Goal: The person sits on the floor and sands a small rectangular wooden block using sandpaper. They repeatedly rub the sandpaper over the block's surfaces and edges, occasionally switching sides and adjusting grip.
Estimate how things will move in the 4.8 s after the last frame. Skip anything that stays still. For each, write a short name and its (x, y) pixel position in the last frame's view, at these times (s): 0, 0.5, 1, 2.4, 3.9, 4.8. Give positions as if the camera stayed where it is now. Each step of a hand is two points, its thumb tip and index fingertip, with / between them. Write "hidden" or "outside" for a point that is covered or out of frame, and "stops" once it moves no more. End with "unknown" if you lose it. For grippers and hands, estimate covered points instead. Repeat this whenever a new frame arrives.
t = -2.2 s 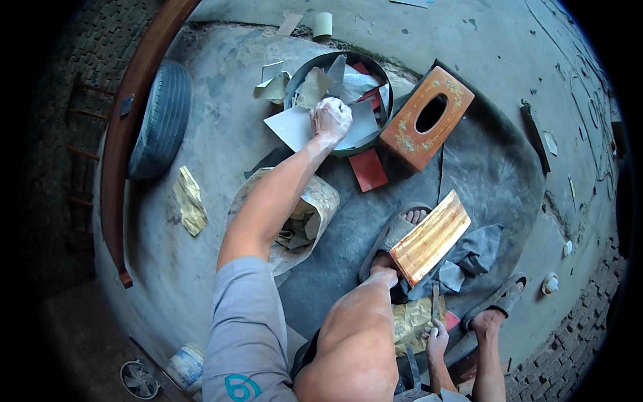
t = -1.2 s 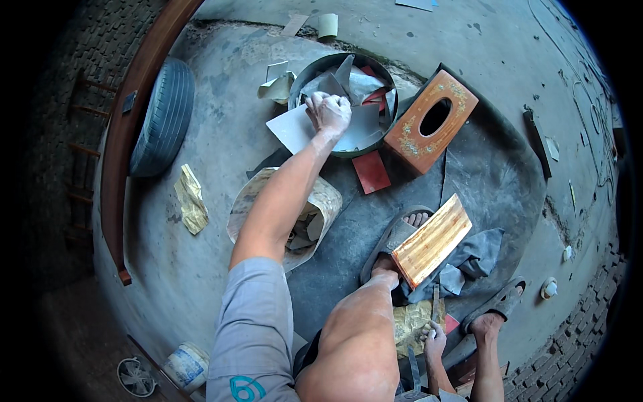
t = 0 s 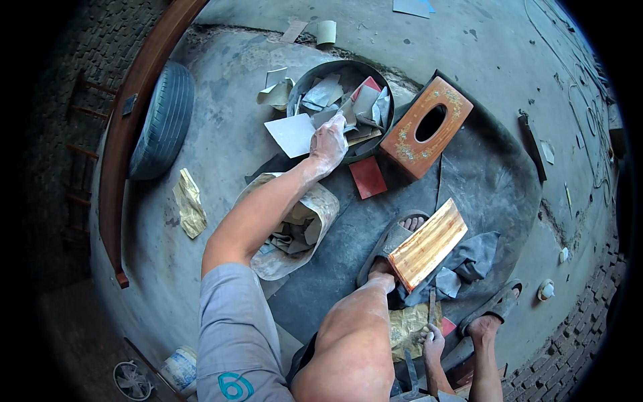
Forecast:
large gray sandpaper sheet: (333, 118) (361, 126) (353, 129) (338, 98) stops
left hand: (339, 135)/(342, 121) (335, 92)/(331, 65) (338, 151)/(343, 113) (317, 127)/(329, 121) (415, 240)/(416, 242) (414, 247)/(412, 227)
right hand: (430, 332)/(428, 325) (431, 334)/(429, 326) (429, 334)/(427, 326) (428, 334)/(425, 327) (429, 292)/(432, 274) (401, 286)/(425, 242)

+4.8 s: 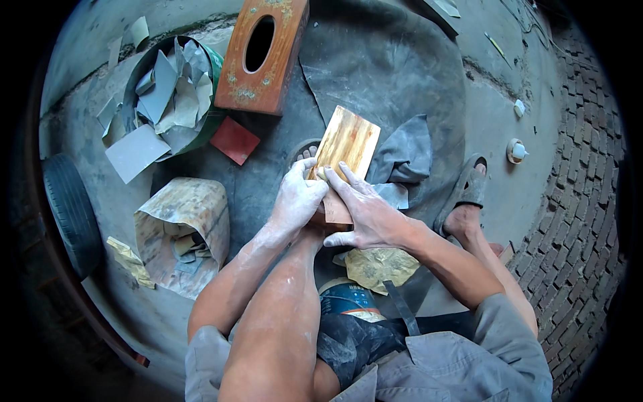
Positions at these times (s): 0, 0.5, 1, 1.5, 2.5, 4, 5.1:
small tan piece of sandpaper: (336, 199) (341, 147) (352, 136) (337, 139) (339, 145) (355, 150) (333, 204)
left hand: (323, 183)/(314, 161) (334, 197)/(308, 168) (343, 190)/(322, 165) (335, 192)/(308, 163) (333, 196)/(306, 167) (331, 190)/(307, 164) (313, 172)/(311, 164)
right hand: (328, 236)/(328, 174) (346, 161)/(338, 126) (349, 160)/(343, 133) (343, 161)/(332, 134) (333, 176)/(331, 152) (354, 177)/(351, 151) (351, 225)/(334, 210)

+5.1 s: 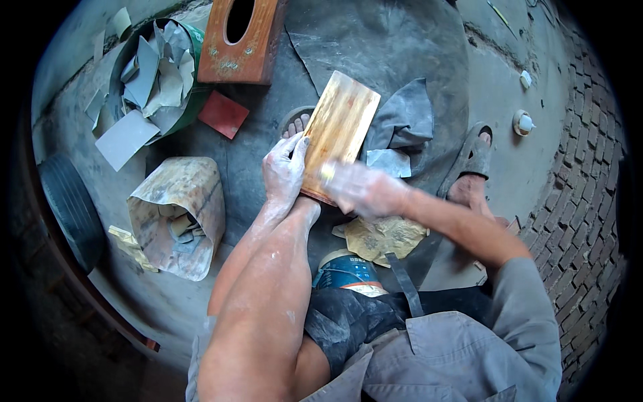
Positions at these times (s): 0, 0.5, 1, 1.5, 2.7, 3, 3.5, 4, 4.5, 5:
small tan piece of sandpaper: (329, 173) (336, 112) (308, 139) (332, 96) (353, 84) (360, 82) (335, 78) (372, 101) (369, 102) (338, 175)
left hand: (306, 140)/(304, 132) (281, 133)/(287, 137) (270, 134)/(278, 138) (280, 136)/(283, 138) (317, 145)/(301, 144) (320, 144)/(300, 143) (324, 147)/(300, 148) (321, 144)/(298, 148) (311, 140)/(299, 150) (313, 133)/(304, 143)
right hand: (349, 195)/(331, 179) (342, 149)/(330, 123) (322, 165)/(305, 146) (338, 132)/(326, 107) (346, 111)/(349, 87) (348, 107)/(351, 83) (327, 103)/(330, 80) (367, 123)/(368, 101) (376, 134)/(364, 114) (360, 200)/(341, 182)

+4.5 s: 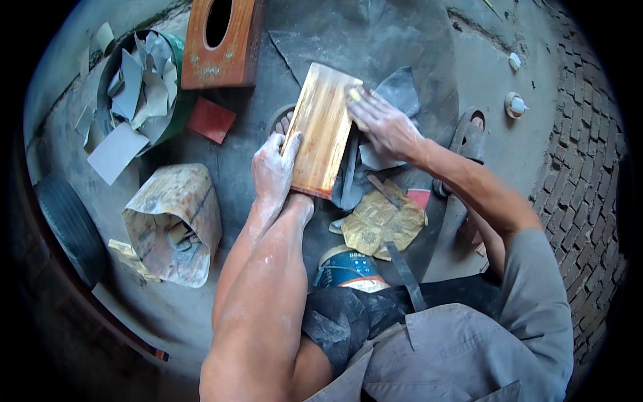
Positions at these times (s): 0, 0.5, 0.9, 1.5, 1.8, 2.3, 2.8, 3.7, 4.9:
rectangular wooden block: (323, 130) (327, 131) (323, 128) (322, 129) (325, 130) (323, 135) (323, 133) (326, 134) (304, 132)
small tan piece of sandpaper: (355, 95) (329, 172) (333, 101) (328, 88) (321, 84) (329, 77) (340, 94) (319, 97) (359, 87)
left hand: (299, 139)/(288, 150) (300, 132)/(292, 142) (294, 130)/(289, 142) (286, 131)/(285, 148) (284, 130)/(286, 145) (302, 139)/(290, 150) (303, 141)/(289, 152) (292, 135)/(285, 149) (327, 161)/(312, 105)
right hand: (364, 127)/(350, 108) (353, 195)/(332, 179) (348, 132)/(330, 110) (337, 144)/(321, 122) (326, 120)/(312, 97) (333, 105)/(326, 81) (338, 114)/(333, 87) (321, 128)/(311, 102) (357, 100)/(354, 103)

